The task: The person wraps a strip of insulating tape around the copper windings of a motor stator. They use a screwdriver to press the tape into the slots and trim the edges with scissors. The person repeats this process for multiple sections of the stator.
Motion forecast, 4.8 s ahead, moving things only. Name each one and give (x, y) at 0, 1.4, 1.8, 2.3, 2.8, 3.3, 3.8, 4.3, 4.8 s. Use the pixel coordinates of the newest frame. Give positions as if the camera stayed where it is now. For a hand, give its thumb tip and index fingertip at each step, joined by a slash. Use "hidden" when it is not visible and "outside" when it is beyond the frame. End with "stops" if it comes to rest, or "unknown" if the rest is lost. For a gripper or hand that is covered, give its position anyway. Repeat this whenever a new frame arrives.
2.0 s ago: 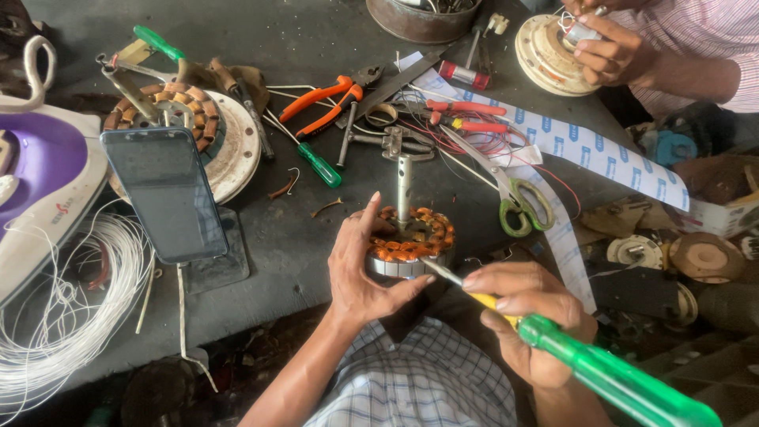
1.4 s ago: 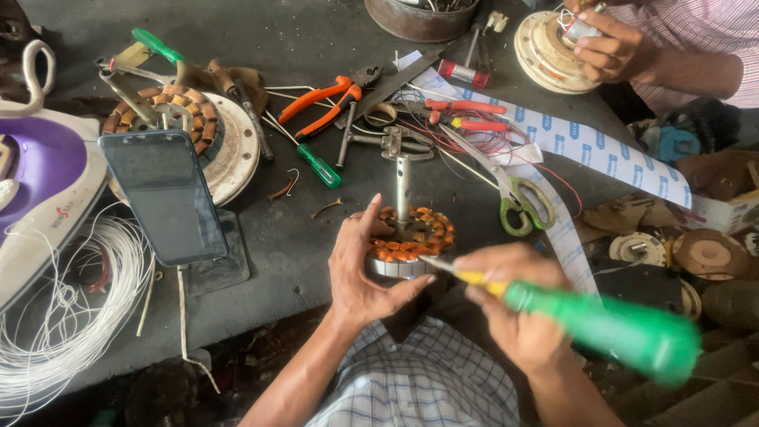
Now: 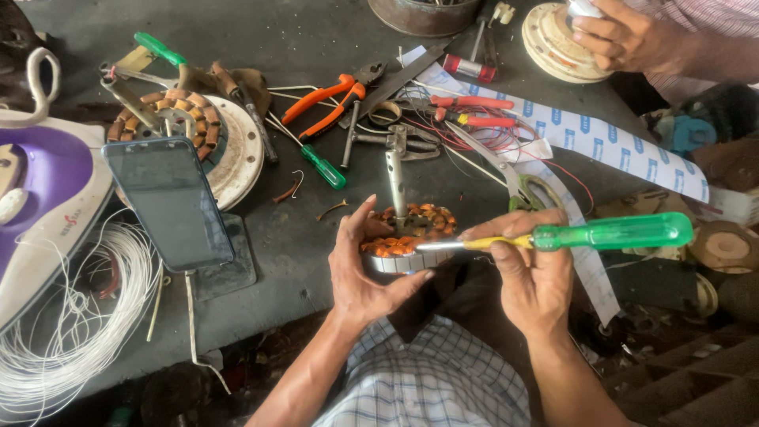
large green-handled screwdriver with yellow shaft sleeve: (555, 237) (424, 199) stops
left hand: (430, 272)/(369, 195) (435, 277)/(364, 194) (440, 283)/(366, 196) stops
right hand: (497, 244)/(506, 233) (468, 253)/(472, 231) (450, 282)/(455, 258) (447, 285)/(451, 260) (449, 284)/(448, 261) (449, 280)/(454, 259) (447, 278)/(446, 258) (446, 273)/(457, 245) (449, 272)/(454, 246)

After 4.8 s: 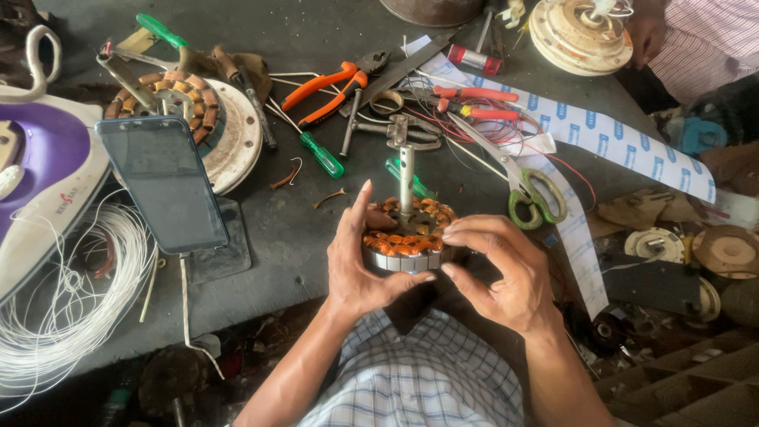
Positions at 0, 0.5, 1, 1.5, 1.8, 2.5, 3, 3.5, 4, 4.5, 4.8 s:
copper-wound motor stator with steel shaft: (408, 234) (416, 224) (419, 223) (422, 226) (418, 218) (413, 221) stops
large green-handled screwdriver with yellow shaft sleeve: (422, 191) (422, 191) (422, 191) (422, 191) (422, 191) (422, 191) (422, 191) (422, 191) (548, 135) (570, 201) (550, 215)
left hand: (437, 280)/(363, 182) (444, 258)/(370, 162) (451, 259)/(377, 164) (453, 263)/(385, 171) (440, 254)/(374, 161) (430, 256)/(373, 164) (429, 256)/(363, 160) (431, 267)/(374, 175) stops
right hand: (447, 263)/(452, 237) (457, 242)/(463, 216) (462, 241)/(469, 218) (459, 251)/(470, 215) (442, 237)/(461, 200) (435, 250)/(433, 211) (437, 253)/(440, 203) (462, 228)/(455, 196) (538, 197)/(539, 160) (494, 231)/(535, 194) (479, 236)/(512, 209)

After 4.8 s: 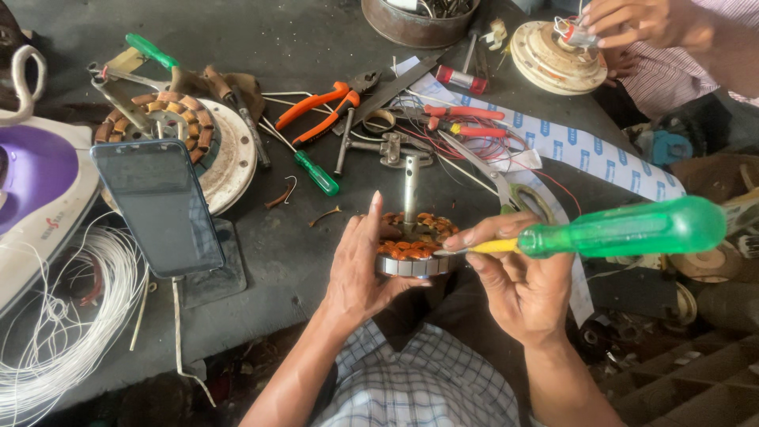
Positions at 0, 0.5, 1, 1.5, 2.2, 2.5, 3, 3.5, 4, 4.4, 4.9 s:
copper-wound motor stator with steel shaft: (413, 244) (413, 246) (411, 260) (412, 256) (418, 247) (415, 248) (414, 248) (413, 242) (408, 231) (409, 237) (409, 247)
large green-handled screwdriver with yellow shaft sleeve: (546, 241) (502, 236) (408, 236) (423, 228) (562, 189) (559, 217) (518, 251) (571, 221) (451, 164) stops
left hand: (431, 285)/(372, 195) (430, 287)/(373, 196) (432, 288)/(399, 217) (434, 290)/(386, 202) (434, 287)/(375, 193) (431, 288)/(371, 193) (431, 287)/(372, 193) (427, 280)/(361, 186) (421, 263)/(349, 169) (424, 264)/(363, 169) (419, 277)/(366, 180)
right hand: (474, 257)/(506, 231) (457, 256)/(470, 230) (427, 263)/(407, 224) (427, 263)/(410, 231) (501, 233)/(512, 193) (490, 246)/(505, 219) (463, 262)/(465, 233) (485, 238)/(490, 212) (471, 199)/(468, 166) (427, 258)/(427, 212) (415, 275)/(422, 234)

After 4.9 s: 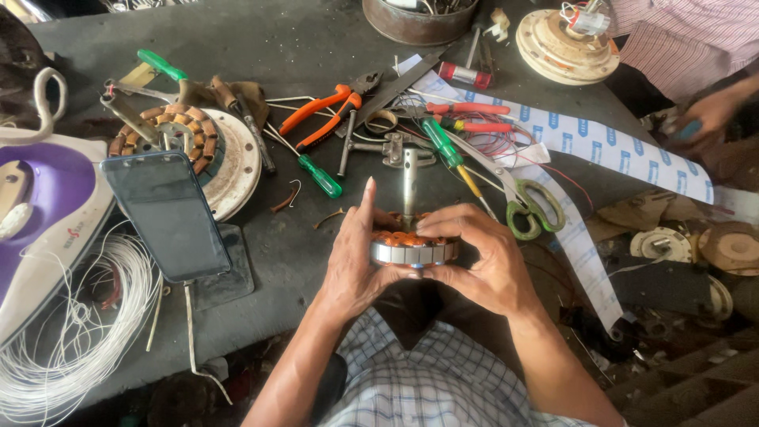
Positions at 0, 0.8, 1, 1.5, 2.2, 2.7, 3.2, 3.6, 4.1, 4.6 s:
copper-wound motor stator with steel shaft: (413, 246) (407, 247) (404, 247) (419, 215) (417, 197) (404, 199) (403, 198) stops
small piece of white insulating tape: hidden hidden hidden hidden hidden (369, 248) (369, 248) (378, 258) (389, 269) (391, 287)
left hand: (423, 275)/(367, 180) (423, 280)/(364, 184) (424, 280)/(365, 183) (420, 244)/(369, 160) (403, 193)/(365, 117) (389, 198)/(355, 133) (359, 205)/(336, 154) (339, 222)/(321, 169) (347, 253)/(325, 216) (384, 287)/(376, 249)
right hand: (419, 273)/(424, 232) (424, 274)/(420, 235) (425, 268)/(423, 234) (435, 230)/(445, 185) (441, 206)/(453, 164) (482, 250)/(478, 233) (369, 273)/(358, 248) (386, 279)/(368, 266) (391, 256)/(390, 236) (468, 222)/(461, 204)

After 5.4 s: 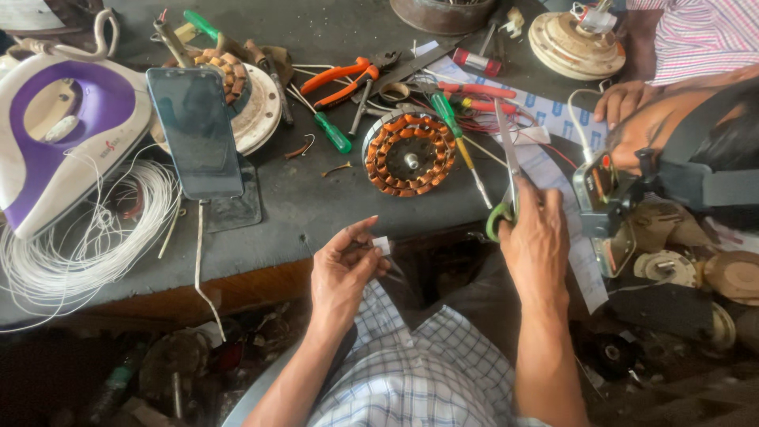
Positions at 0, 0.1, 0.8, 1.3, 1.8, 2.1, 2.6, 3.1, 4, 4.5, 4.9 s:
green-handled scissors: (514, 178) (511, 183) (416, 303) (416, 303) (417, 305) (420, 302) (427, 302) (419, 307) (500, 229) (512, 163) (515, 165)
small piece of white insulating tape: (381, 246) (379, 246) (380, 247) (378, 250) (378, 253) (379, 255) (380, 256) (380, 257) (380, 257) (388, 254) (412, 242)
left hand: (378, 252)/(376, 222) (378, 253)/(376, 222) (381, 256)/(371, 215) (382, 257)/(360, 205) (380, 258)/(353, 204) (381, 260)/(351, 204) (383, 259)/(352, 204) (385, 259)/(354, 204) (382, 260)/(357, 206) (385, 258)/(368, 210) (408, 256)/(389, 198)
right hand: (504, 219)/(519, 177) (502, 229)/(526, 184) (421, 350)/(415, 304) (411, 351)/(417, 298) (415, 347)/(415, 302) (422, 338)/(418, 298) (421, 340)/(419, 302) (416, 347)/(411, 305) (476, 279)/(499, 241) (530, 188)/(529, 151) (424, 253)/(418, 239)

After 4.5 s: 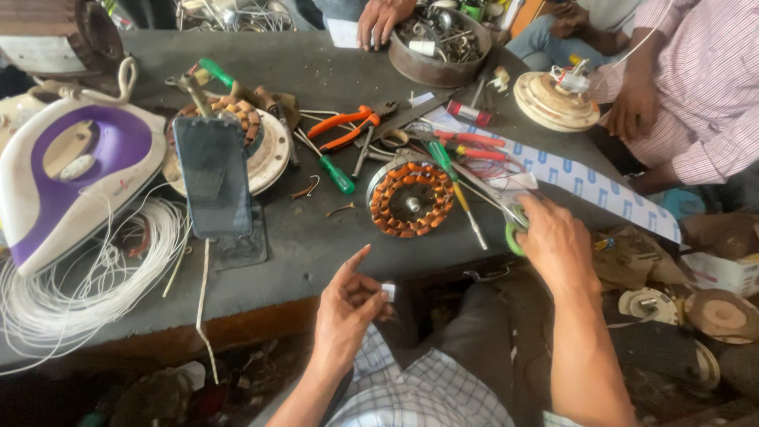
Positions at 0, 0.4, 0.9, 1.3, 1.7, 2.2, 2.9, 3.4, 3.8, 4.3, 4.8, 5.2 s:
small piece of white insulating tape: (388, 292) (410, 284) (412, 282) (412, 283) (406, 288) (405, 284) (408, 272) (408, 269) stops
left hand: (384, 295)/(367, 248) (406, 294)/(388, 237) (410, 286)/(394, 227) (406, 289)/(387, 220) (400, 294)/(380, 223) (399, 291)/(386, 224) (401, 279)/(363, 213) (405, 276)/(361, 211) (407, 273)/(366, 211) (404, 269)/(359, 216) (400, 279)/(361, 213) (404, 276)/(369, 209)
right hand: (520, 229)/(518, 196) (422, 291)/(416, 277) (419, 290)/(420, 284) (419, 295)/(421, 284) (412, 300)/(415, 289) (408, 294)/(414, 285) (410, 283)/(419, 276) (411, 282)/(420, 258) (415, 273)/(425, 255) (410, 279)/(419, 253) (411, 282)/(416, 259) (414, 272)/(417, 260)

